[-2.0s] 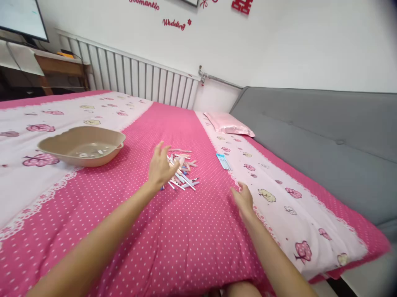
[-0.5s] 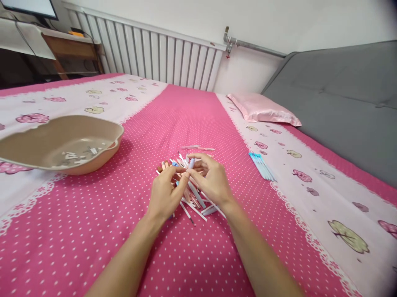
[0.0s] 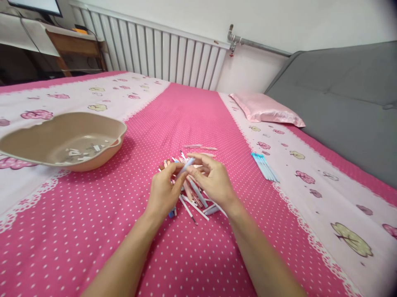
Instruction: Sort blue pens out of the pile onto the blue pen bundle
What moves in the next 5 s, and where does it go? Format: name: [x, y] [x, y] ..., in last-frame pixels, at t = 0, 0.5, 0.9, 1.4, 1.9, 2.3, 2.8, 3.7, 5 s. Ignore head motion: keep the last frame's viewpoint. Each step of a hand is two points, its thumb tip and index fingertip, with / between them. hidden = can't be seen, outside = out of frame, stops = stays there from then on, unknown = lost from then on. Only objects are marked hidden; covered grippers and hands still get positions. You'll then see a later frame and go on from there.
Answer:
pale blue pen barrel: [185, 168] [178, 163] [179, 164] [180, 168] [187, 173] [189, 174] [190, 175] [155, 157] [159, 158]
white pen refill: [219, 209] [220, 209] [215, 204] [231, 152] [221, 150] [217, 148] [212, 150] [155, 141] [158, 142]
left hand: [188, 172]/[189, 168] [184, 168]/[182, 166] [184, 168]/[182, 167] [184, 172]/[183, 169] [189, 177]/[190, 174] [190, 178]/[191, 175] [192, 179]/[192, 176] [161, 161]/[162, 161] [167, 162]/[163, 160]
right hand: [188, 168]/[187, 154] [208, 196]/[210, 193] [202, 187]/[200, 187] [211, 153]/[210, 149] [210, 150]/[203, 155] [205, 156]/[215, 137] [202, 158]/[223, 130] [183, 182]/[173, 177] [192, 184]/[188, 176]

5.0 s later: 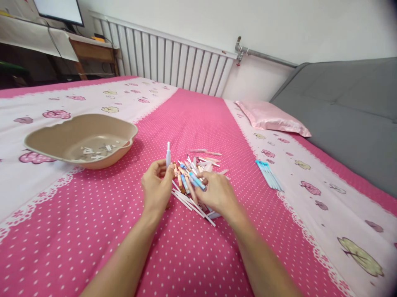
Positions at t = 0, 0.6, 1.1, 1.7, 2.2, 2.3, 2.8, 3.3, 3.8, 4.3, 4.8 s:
pale blue pen barrel: [168, 160] [171, 161] [187, 169] [195, 178] stops
white pen refill: [169, 145] [172, 146] [194, 156] [206, 167] hidden hidden hidden hidden hidden hidden hidden
bright blue pen top section: [197, 180] [200, 177] [217, 158] [220, 155] [216, 156] [215, 156] [213, 156] [211, 157] stops
left hand: [176, 165]/[172, 162] [178, 165]/[174, 163] [190, 174]/[190, 171] [195, 182]/[197, 181] stops
right hand: [197, 187]/[194, 178] [204, 182]/[201, 176] [213, 157]/[213, 163] [216, 156]/[217, 159] [211, 158]/[213, 160] [211, 158]/[211, 161] [208, 160]/[209, 161] [205, 161]/[206, 162] [202, 165]/[204, 162] stops

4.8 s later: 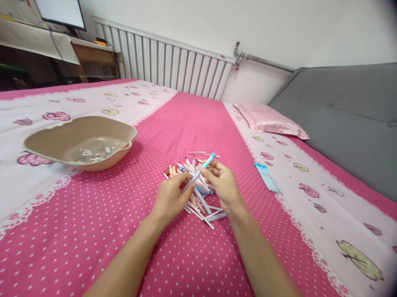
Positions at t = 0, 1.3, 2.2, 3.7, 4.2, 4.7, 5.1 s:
bright blue pen top section: [209, 161] [205, 159] [206, 160] [203, 160] stops
left hand: [195, 184]/[196, 183] [198, 182]/[202, 193] [207, 188]/[202, 191] [205, 186]/[203, 191] [197, 183]/[205, 189] [205, 188]/[203, 192] [207, 189]/[202, 193]

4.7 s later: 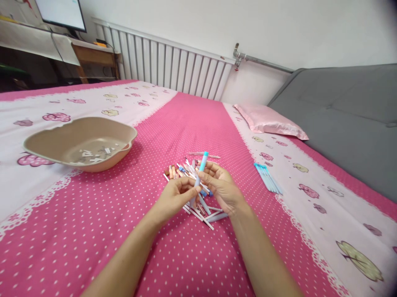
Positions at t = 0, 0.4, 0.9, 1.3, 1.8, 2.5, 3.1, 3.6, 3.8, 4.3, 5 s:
pale blue pen barrel: [197, 182] [197, 182] [198, 183] [197, 183] [195, 183] [184, 171] [178, 169] [157, 165] stops
bright blue pen top section: [203, 162] [202, 160] [202, 161] [201, 161] [198, 162] [183, 154] [176, 151] [151, 151] stops
left hand: [205, 188]/[203, 193] [207, 189]/[202, 194] [207, 188]/[204, 199] [208, 191]/[201, 199] [206, 191]/[193, 195] [194, 177]/[188, 181] [188, 173]/[183, 177] [167, 169]/[168, 174] [163, 168]/[165, 173] [164, 169]/[167, 173] [167, 169]/[168, 173]
right hand: [197, 174]/[200, 166] [199, 174]/[198, 163] [198, 173]/[194, 164] [197, 175]/[193, 166] [194, 175]/[191, 167] [212, 198]/[210, 191] [220, 188]/[215, 185] [210, 183]/[205, 179] [204, 186]/[193, 178] [207, 194]/[194, 183] [205, 194]/[202, 191]

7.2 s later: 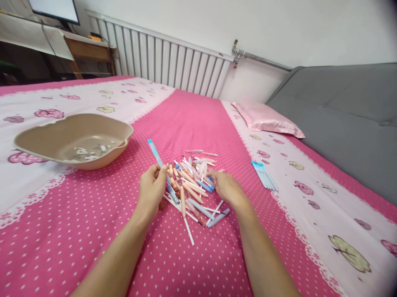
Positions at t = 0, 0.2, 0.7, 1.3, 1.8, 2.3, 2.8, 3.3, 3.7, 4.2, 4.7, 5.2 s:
pale blue pen barrel: [160, 163] [161, 162] [162, 162] [176, 165] [190, 176] [191, 176] [191, 175] [189, 171] [181, 165] [179, 164] [199, 153] [239, 151]
bright blue pen top section: [153, 148] [154, 148] [156, 149] [173, 148] [204, 163] [204, 164] [204, 164] [199, 159] [180, 149] [175, 146] [198, 133] [242, 134]
small blue pen topper: hidden hidden [211, 178] [208, 166] [222, 152] [217, 153] [213, 156] [207, 149] [179, 136] [171, 133] [197, 119] [243, 123]
left hand: [169, 166]/[168, 174] [169, 165]/[169, 173] [171, 166]/[170, 174] [182, 171]/[182, 176] [192, 180]/[191, 179] [192, 180]/[191, 178] [192, 179]/[191, 178] [191, 178]/[190, 176] [184, 173]/[188, 171] [182, 171]/[187, 172] [188, 173]/[188, 170] [187, 172]/[187, 175]
right hand: [216, 180]/[206, 175] [216, 179]/[205, 175] [218, 183]/[209, 181] [209, 170]/[205, 162] [224, 155]/[224, 147] [218, 157]/[219, 149] [214, 158]/[213, 152] [209, 162]/[214, 147] [185, 189]/[184, 180] [180, 187]/[182, 184] [197, 169]/[197, 167] [237, 162]/[236, 160]

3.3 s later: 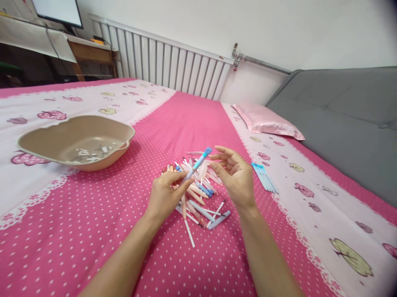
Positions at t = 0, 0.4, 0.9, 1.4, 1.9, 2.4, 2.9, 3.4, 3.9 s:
pale blue pen barrel: [190, 173] [182, 166] [180, 166] [200, 155] [240, 153] [284, 174] [278, 180] [273, 179] [272, 180]
bright blue pen top section: [200, 161] [181, 151] [176, 148] [199, 135] [242, 136] [283, 161] [273, 169] [267, 168] [266, 170]
small blue pen topper: [208, 151] [180, 138] [173, 135] [198, 121] [243, 125] [282, 154] [271, 164] [264, 163] [264, 165]
left hand: [192, 179]/[191, 177] [185, 175]/[189, 172] [184, 173]/[188, 174] [189, 174]/[189, 171] stops
right hand: [211, 164]/[215, 149] [186, 191]/[185, 181] [181, 189]/[184, 186] [198, 171]/[198, 169] [238, 164]/[237, 162] [285, 186]/[284, 185] [283, 190]/[283, 191] [279, 188]/[279, 189] [278, 188]/[278, 189]

